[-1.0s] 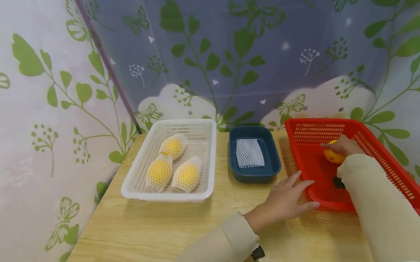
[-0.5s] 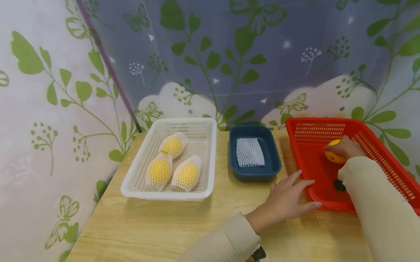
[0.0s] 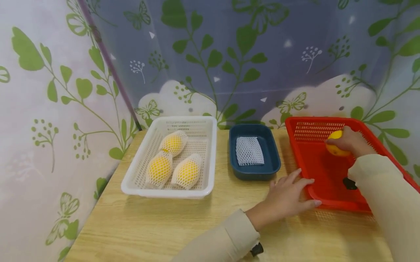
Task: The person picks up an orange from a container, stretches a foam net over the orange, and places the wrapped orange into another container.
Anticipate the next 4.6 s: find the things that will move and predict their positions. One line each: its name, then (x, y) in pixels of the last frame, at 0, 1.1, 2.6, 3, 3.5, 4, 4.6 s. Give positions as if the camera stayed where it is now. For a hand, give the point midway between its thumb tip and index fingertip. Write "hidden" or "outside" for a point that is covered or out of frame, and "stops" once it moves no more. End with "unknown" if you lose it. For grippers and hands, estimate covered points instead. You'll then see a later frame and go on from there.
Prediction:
orange: (338, 143) (308, 142) (257, 177) (258, 181) (255, 182) (255, 183) (252, 195)
left hand: (312, 187) (284, 166) (252, 167) (250, 167) (246, 167) (248, 173) (249, 185)
right hand: (329, 134) (299, 136) (252, 174) (253, 182) (253, 182) (251, 178) (248, 188)

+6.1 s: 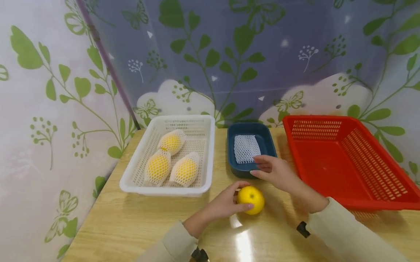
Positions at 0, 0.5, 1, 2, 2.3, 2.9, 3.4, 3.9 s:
white foam net: (247, 148) (247, 148) (247, 148) (245, 148) (246, 148) (243, 140) (242, 129) (244, 142)
left hand: (249, 191) (249, 192) (248, 185) (247, 185) (248, 185) (247, 184) (247, 185) (241, 171)
right hand: (251, 164) (248, 146) (247, 144) (247, 153) (251, 155) (250, 145) (252, 135) (256, 149)

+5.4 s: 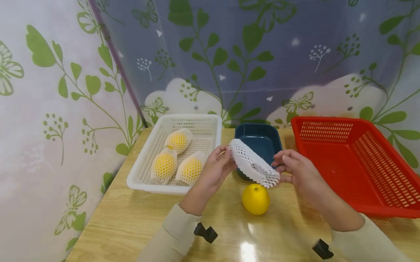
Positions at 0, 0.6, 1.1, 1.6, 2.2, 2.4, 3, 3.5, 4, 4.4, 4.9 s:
orange: (256, 199) (256, 199) (256, 199) (256, 199) (256, 199) (256, 199) (256, 200) (255, 199) (254, 190) (256, 185) (259, 184)
white foam net: (253, 164) (247, 183) (246, 180) (260, 173) (257, 188) (258, 192) (258, 198) (255, 199) (253, 189) (254, 183) (257, 183)
left hand: (230, 149) (241, 163) (246, 167) (244, 170) (246, 184) (244, 186) (241, 190) (242, 187) (242, 177) (243, 172) (242, 172)
right hand: (271, 156) (254, 157) (256, 165) (260, 171) (263, 182) (264, 185) (265, 190) (263, 190) (262, 182) (262, 173) (265, 172)

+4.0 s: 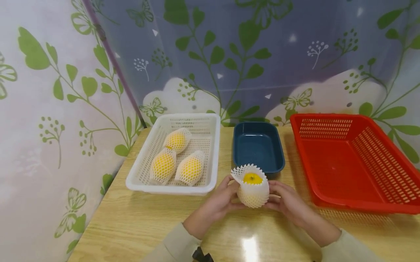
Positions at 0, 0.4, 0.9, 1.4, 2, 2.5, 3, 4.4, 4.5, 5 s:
orange: (253, 189) (255, 184) (258, 183) (257, 183) (254, 181) (258, 182) (260, 182) (253, 183) (254, 184) (256, 187)
white foam net: (253, 188) (254, 182) (257, 182) (255, 182) (254, 182) (258, 183) (260, 183) (253, 183) (254, 185) (256, 188)
left hand: (241, 176) (242, 171) (241, 171) (240, 167) (240, 169) (242, 173) (244, 167) (246, 171) stops
right hand: (262, 181) (261, 171) (264, 170) (264, 170) (265, 172) (265, 169) (265, 171) (260, 172) (258, 173) (258, 175)

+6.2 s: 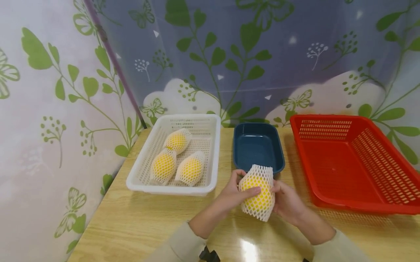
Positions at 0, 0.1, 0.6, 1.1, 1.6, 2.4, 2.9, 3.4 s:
orange: (257, 194) (257, 194) (258, 191) (257, 194) (256, 181) (201, 139) (193, 120) (198, 122)
white foam net: (257, 193) (257, 194) (258, 190) (257, 192) (255, 180) (201, 137) (193, 118) (200, 122)
left hand: (252, 179) (251, 180) (249, 177) (247, 180) (245, 171) (199, 130) (191, 112) (201, 119)
right hand: (262, 184) (261, 184) (259, 174) (257, 178) (264, 166) (225, 160) (208, 171) (207, 173)

